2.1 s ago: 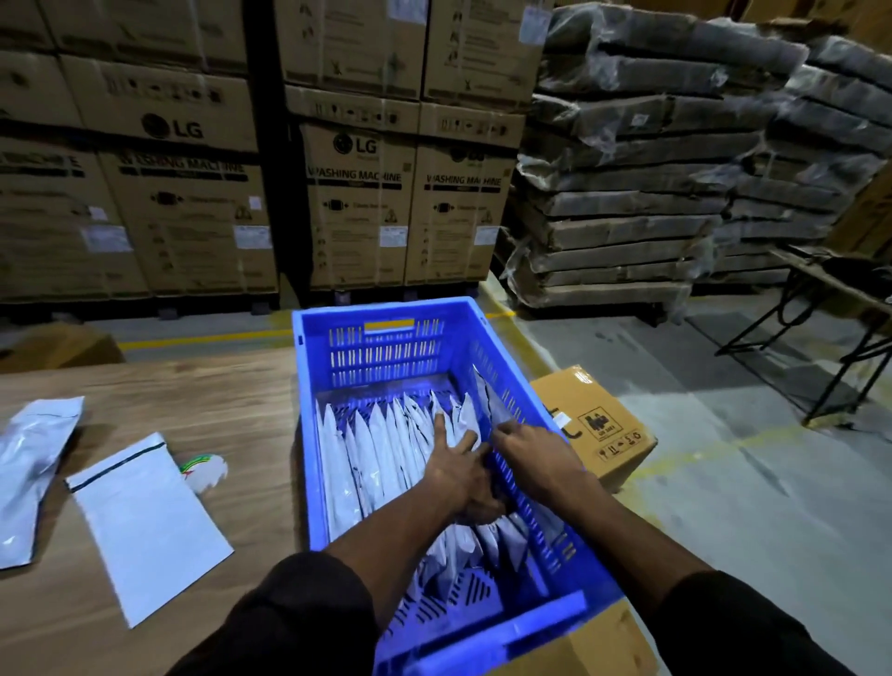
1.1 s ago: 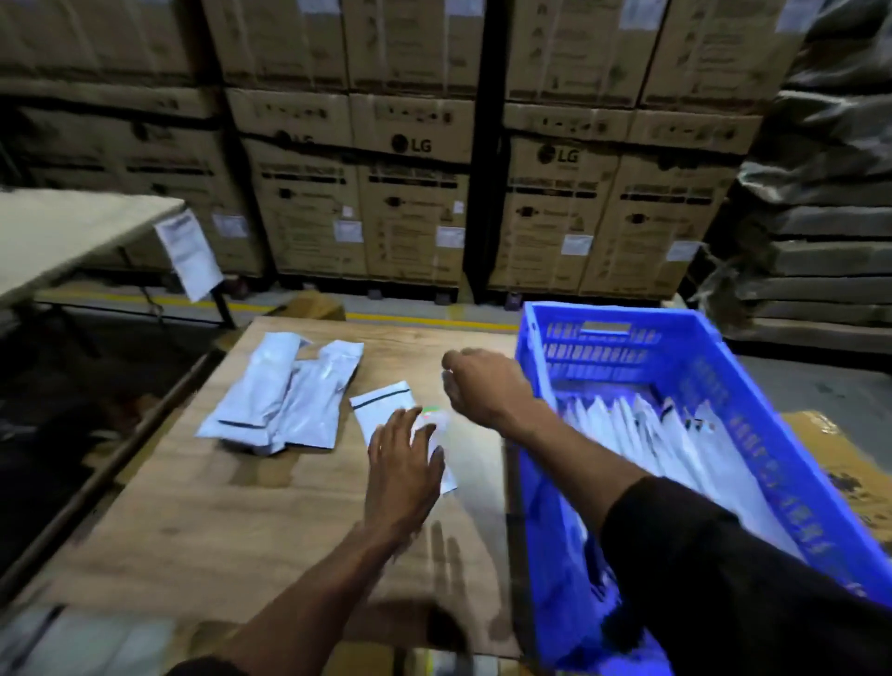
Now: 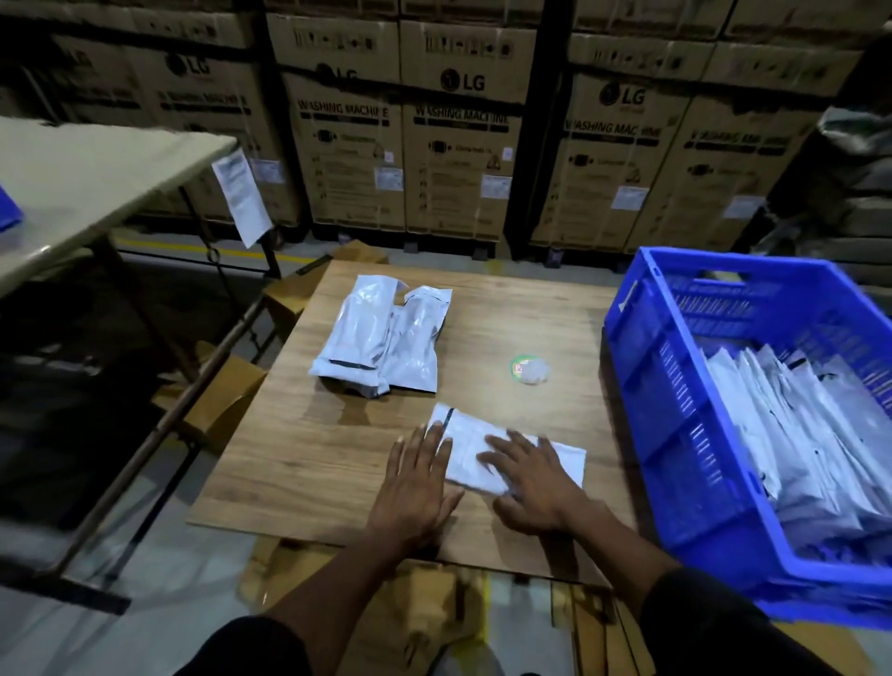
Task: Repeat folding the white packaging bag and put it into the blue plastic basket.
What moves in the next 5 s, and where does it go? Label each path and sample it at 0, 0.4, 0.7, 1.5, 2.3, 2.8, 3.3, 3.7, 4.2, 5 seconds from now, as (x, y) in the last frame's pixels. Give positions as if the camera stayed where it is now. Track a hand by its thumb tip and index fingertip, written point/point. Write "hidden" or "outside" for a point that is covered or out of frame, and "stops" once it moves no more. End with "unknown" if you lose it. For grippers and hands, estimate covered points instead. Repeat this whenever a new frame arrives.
white packaging bag: (505, 459) (502, 472) stops
left hand: (458, 497)/(443, 454) (475, 480)/(466, 450) (468, 488)/(462, 463) (475, 492)/(466, 456) (467, 483)/(466, 457) (473, 484)/(466, 449) (471, 481)/(465, 448) (471, 484)/(467, 447) (483, 493)/(479, 455) (484, 492)/(485, 450)
right hand: (497, 497)/(483, 455) (487, 484)/(481, 443) (484, 490)/(483, 456) (502, 485)/(521, 452) (482, 488)/(482, 452) (499, 480)/(514, 453) (494, 485)/(499, 452) (504, 490)/(525, 455) (502, 488)/(501, 456) (515, 489)/(541, 446)

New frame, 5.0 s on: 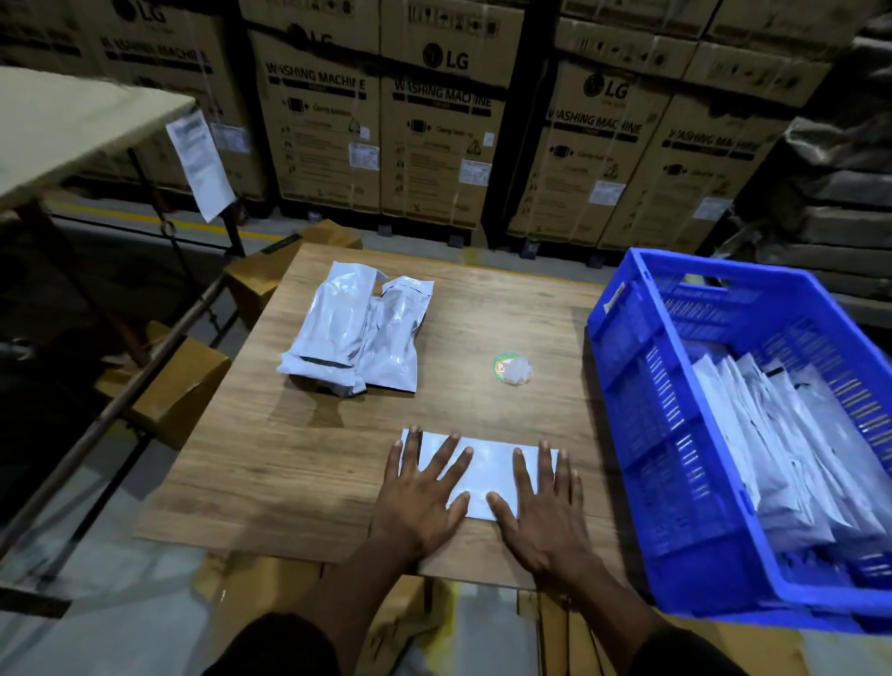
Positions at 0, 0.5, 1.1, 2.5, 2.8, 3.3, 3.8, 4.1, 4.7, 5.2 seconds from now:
white packaging bag: (482, 477) (482, 475) (465, 462) (468, 486) (467, 488) (468, 487) (470, 488) (467, 488) (476, 480) (461, 468)
left hand: (464, 497)/(465, 452) (463, 495)/(462, 451) (422, 486)/(437, 467) (461, 497)/(450, 466) (464, 495)/(456, 460) (460, 502)/(440, 458) (443, 499)/(433, 457) (444, 505)/(435, 460) (447, 490)/(437, 447) (403, 478)/(419, 460)
right hand: (497, 494)/(523, 449) (474, 512)/(479, 457) (491, 522)/(483, 495) (474, 495)/(473, 457) (477, 499)/(488, 462) (488, 490)/(511, 455) (479, 500)/(484, 457) (491, 498)/(507, 452) (485, 525)/(490, 511) (466, 534)/(455, 528)

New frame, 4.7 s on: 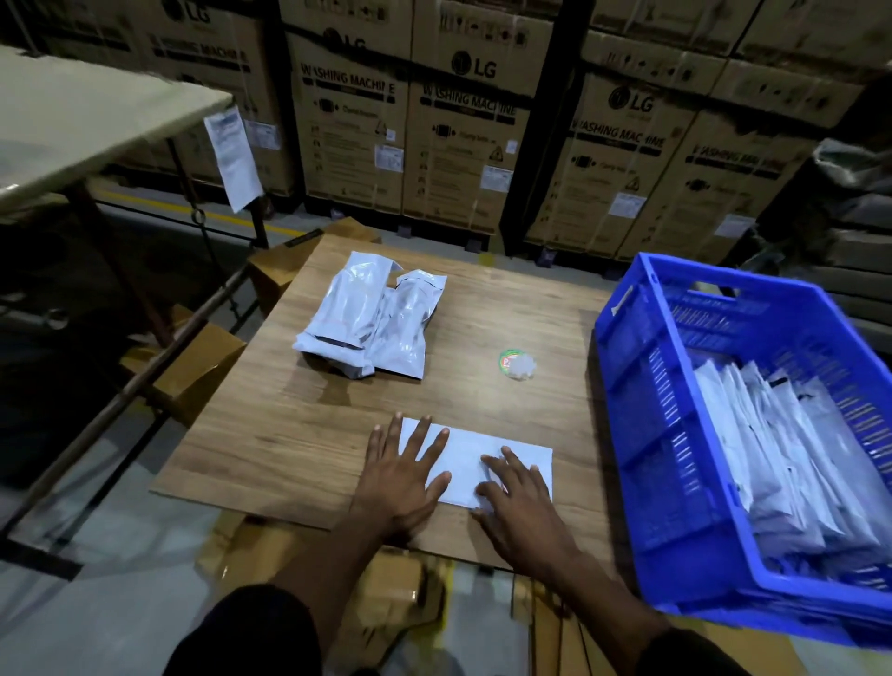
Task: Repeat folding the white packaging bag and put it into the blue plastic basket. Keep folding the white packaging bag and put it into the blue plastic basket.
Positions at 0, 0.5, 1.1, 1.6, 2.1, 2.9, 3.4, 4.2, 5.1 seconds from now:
white packaging bag: (474, 467) (460, 452) (488, 461) (473, 464) (473, 464) (474, 450) (487, 433) (703, 344) outside
left hand: (445, 474)/(439, 434) (404, 458)/(420, 444) (437, 491)/(426, 456) (438, 477)/(440, 462) (443, 478)/(442, 441) (441, 499)/(436, 453) (427, 439)/(447, 385) (651, 384)/(642, 352) outside/(874, 451)
right hand: (480, 510)/(486, 498) (460, 513)/(450, 508) (535, 452)/(507, 445) (460, 488)/(457, 456) (485, 485)/(496, 442) (488, 482)/(488, 473) (483, 469)/(483, 461) (715, 343)/(705, 315) outside

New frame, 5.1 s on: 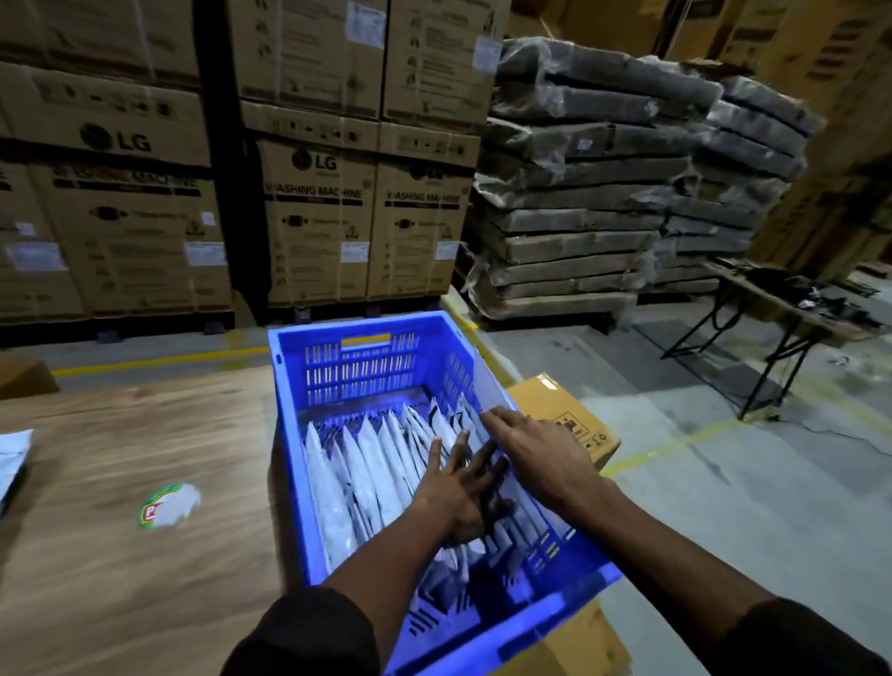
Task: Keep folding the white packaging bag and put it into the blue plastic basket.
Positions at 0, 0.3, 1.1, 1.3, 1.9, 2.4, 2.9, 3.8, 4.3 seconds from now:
white packaging bag: (513, 439) (513, 441) (495, 455) (489, 469) (473, 441) stops
white packaging bag: (8, 460) (8, 460) (8, 460) (8, 460) (8, 460) outside (86, 605) outside outside
left hand: (514, 499)/(501, 449) (497, 487)/(488, 444) (488, 485)/(473, 449) (476, 489)/(470, 455) (150, 451)/(146, 434) (1, 614)/outside outside/(36, 629) outside outside
right hand: (511, 444)/(485, 410) (515, 442)/(493, 413) (488, 471)/(477, 448) (476, 479)/(470, 454) (195, 418)/(195, 402) (75, 624)/(88, 594) (78, 651)/(106, 613) outside/(93, 665) outside

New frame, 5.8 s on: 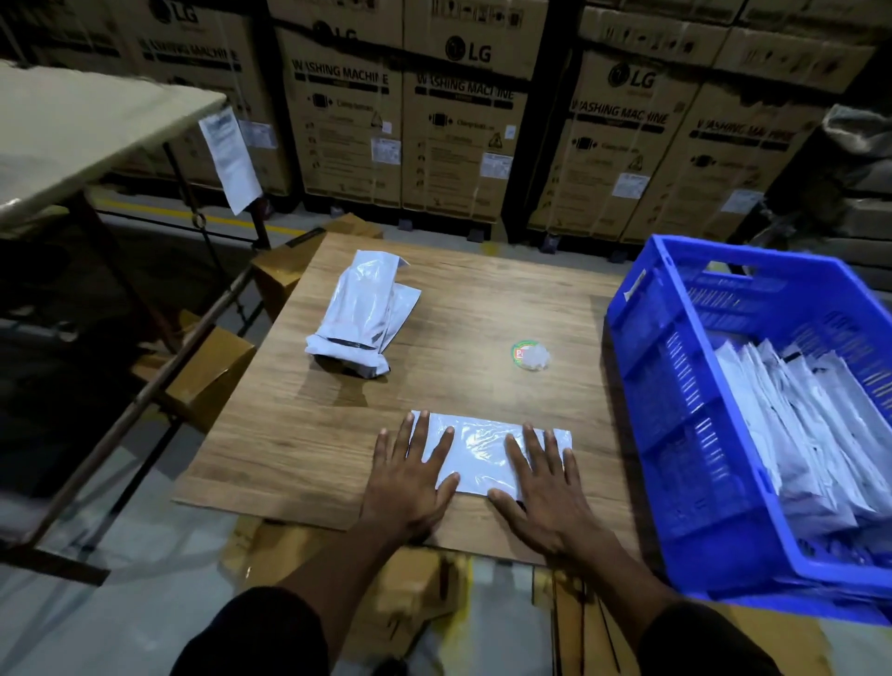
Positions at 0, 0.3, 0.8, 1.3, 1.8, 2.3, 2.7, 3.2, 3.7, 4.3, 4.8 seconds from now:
white packaging bag: (488, 456) (491, 452) (485, 441) (479, 445) (484, 470) (471, 459) (479, 469) (479, 471) (479, 471) (477, 470) (473, 467)
left hand: (452, 478)/(444, 437) (454, 473)/(445, 435) (457, 486)/(443, 447) (406, 443)/(438, 416) (447, 455)/(451, 408) (461, 464)/(453, 457) (463, 470)/(463, 448) (466, 472)/(463, 441) (449, 473)/(447, 435) (459, 482)/(445, 440) (482, 489)/(481, 448)
right hand: (493, 490)/(509, 436) (501, 491)/(506, 482) (499, 477)/(496, 461) (476, 504)/(469, 498) (523, 454)/(497, 462) (481, 486)/(482, 457) (477, 490)/(477, 454) (492, 495)/(501, 451) (481, 490)/(485, 456) (492, 496)/(505, 451) (495, 488)/(493, 443)

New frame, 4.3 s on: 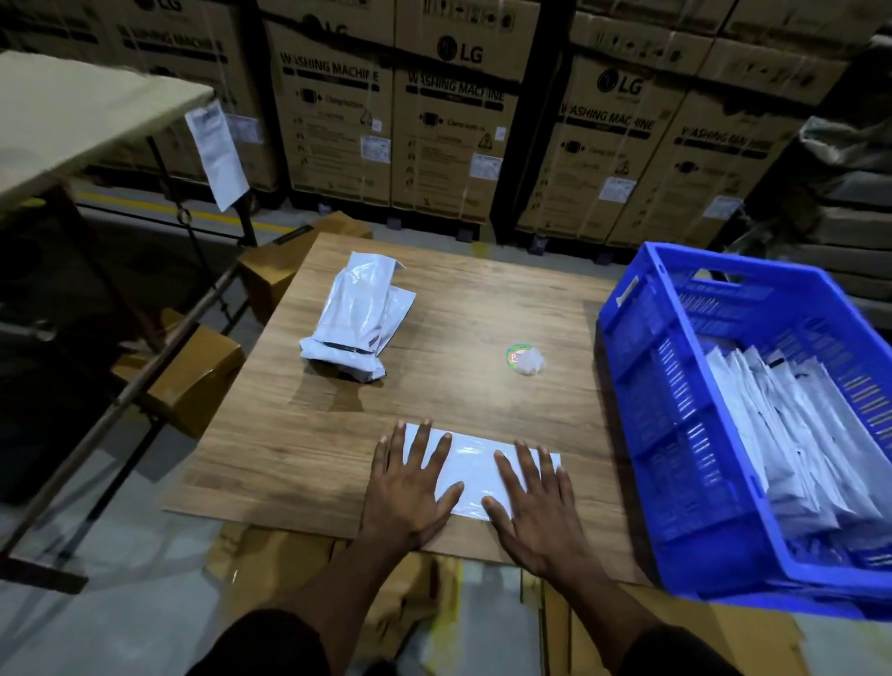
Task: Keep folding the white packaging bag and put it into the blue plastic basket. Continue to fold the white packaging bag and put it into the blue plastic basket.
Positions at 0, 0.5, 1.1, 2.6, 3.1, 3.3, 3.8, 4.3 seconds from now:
white packaging bag: (477, 474) (473, 471) (478, 468) (680, 360) outside outside outside outside
left hand: (457, 485)/(443, 443) (480, 492)/(478, 451) (458, 483)/(456, 438) (559, 436)/(549, 411) (847, 414)/(828, 369) (874, 472)/(845, 420) outside/(890, 427) outside/(855, 439)
right hand: (490, 499)/(502, 454) (493, 490)/(491, 446) (492, 525)/(497, 505) (691, 374)/(666, 346) outside outside outside outside

